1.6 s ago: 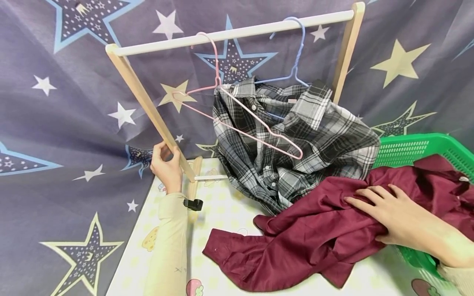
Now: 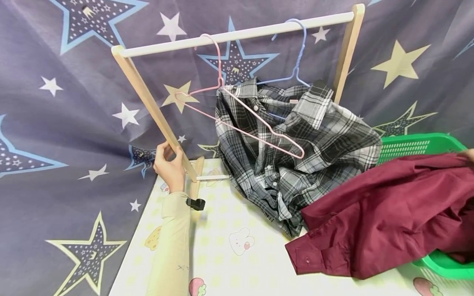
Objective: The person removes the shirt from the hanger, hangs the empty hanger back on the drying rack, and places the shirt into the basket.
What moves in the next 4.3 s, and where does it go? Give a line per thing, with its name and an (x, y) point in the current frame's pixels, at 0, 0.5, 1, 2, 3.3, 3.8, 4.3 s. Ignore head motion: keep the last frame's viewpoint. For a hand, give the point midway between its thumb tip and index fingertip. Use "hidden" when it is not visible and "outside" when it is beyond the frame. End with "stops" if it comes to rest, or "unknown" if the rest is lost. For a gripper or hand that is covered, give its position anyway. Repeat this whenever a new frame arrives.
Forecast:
maroon shirt: hidden (396, 216) (396, 216) (388, 213) hidden hidden (434, 190)

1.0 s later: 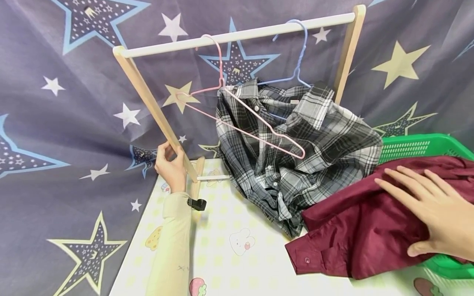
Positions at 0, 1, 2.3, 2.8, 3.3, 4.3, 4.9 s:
maroon shirt: (396, 218) (389, 213) hidden hidden (434, 190) (434, 205) (436, 203)

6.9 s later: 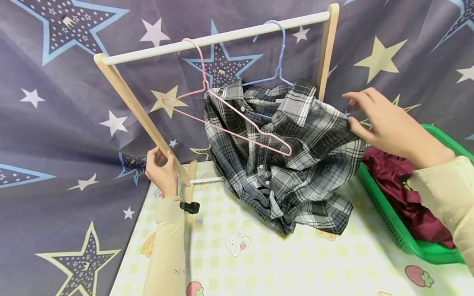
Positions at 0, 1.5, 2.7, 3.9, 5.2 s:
black and gray plaid shirt: (279, 154) (280, 147) (287, 173) (282, 187) (280, 189)
blue hanger: (278, 86) (284, 73) (285, 123) (282, 153) (277, 159)
left hand: (161, 149) (162, 148) (162, 147) (199, 157) (248, 159)
right hand: (339, 109) (322, 97) (320, 137) (312, 171) (308, 175)

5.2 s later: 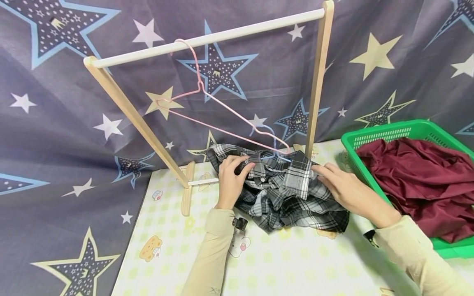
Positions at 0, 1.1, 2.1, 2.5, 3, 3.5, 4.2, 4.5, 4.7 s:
black and gray plaid shirt: (280, 189) (278, 191) (274, 195) (269, 198) (265, 199) stops
blue hanger: (276, 160) (270, 169) (262, 176) (252, 177) (245, 177) stops
left hand: (246, 160) (264, 163) (253, 168) (243, 166) (231, 162) (229, 158) stops
right hand: (307, 174) (301, 180) (284, 183) (290, 192) (302, 202) (310, 208) (311, 216) (311, 219) (313, 215)

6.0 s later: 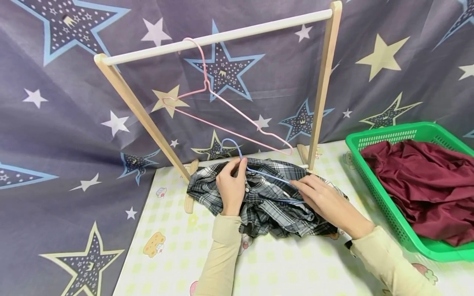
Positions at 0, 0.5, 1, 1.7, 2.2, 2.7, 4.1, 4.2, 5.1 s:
blue hanger: (253, 178) (267, 176) (279, 175) (291, 169) (294, 159) (292, 156) (285, 160) (286, 158) (292, 125)
left hand: (240, 158) (241, 162) (234, 166) (232, 168) (230, 170) (200, 162) (166, 151) stops
right hand: (288, 186) (310, 179) (322, 176) (345, 170) (350, 167) (346, 168) (332, 172) (333, 170) (344, 146)

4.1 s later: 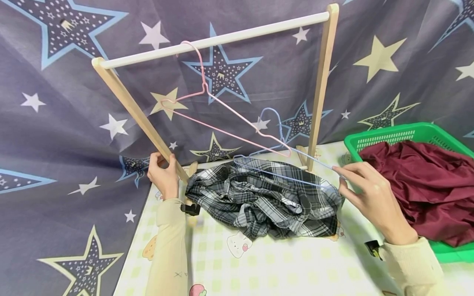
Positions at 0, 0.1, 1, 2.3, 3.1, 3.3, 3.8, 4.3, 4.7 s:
blue hanger: (284, 162) (285, 159) (290, 127) (285, 92) (282, 100) stops
right hand: (331, 173) (331, 172) (342, 148) (330, 118) (342, 139) (335, 149) (303, 164) (275, 171) (259, 180)

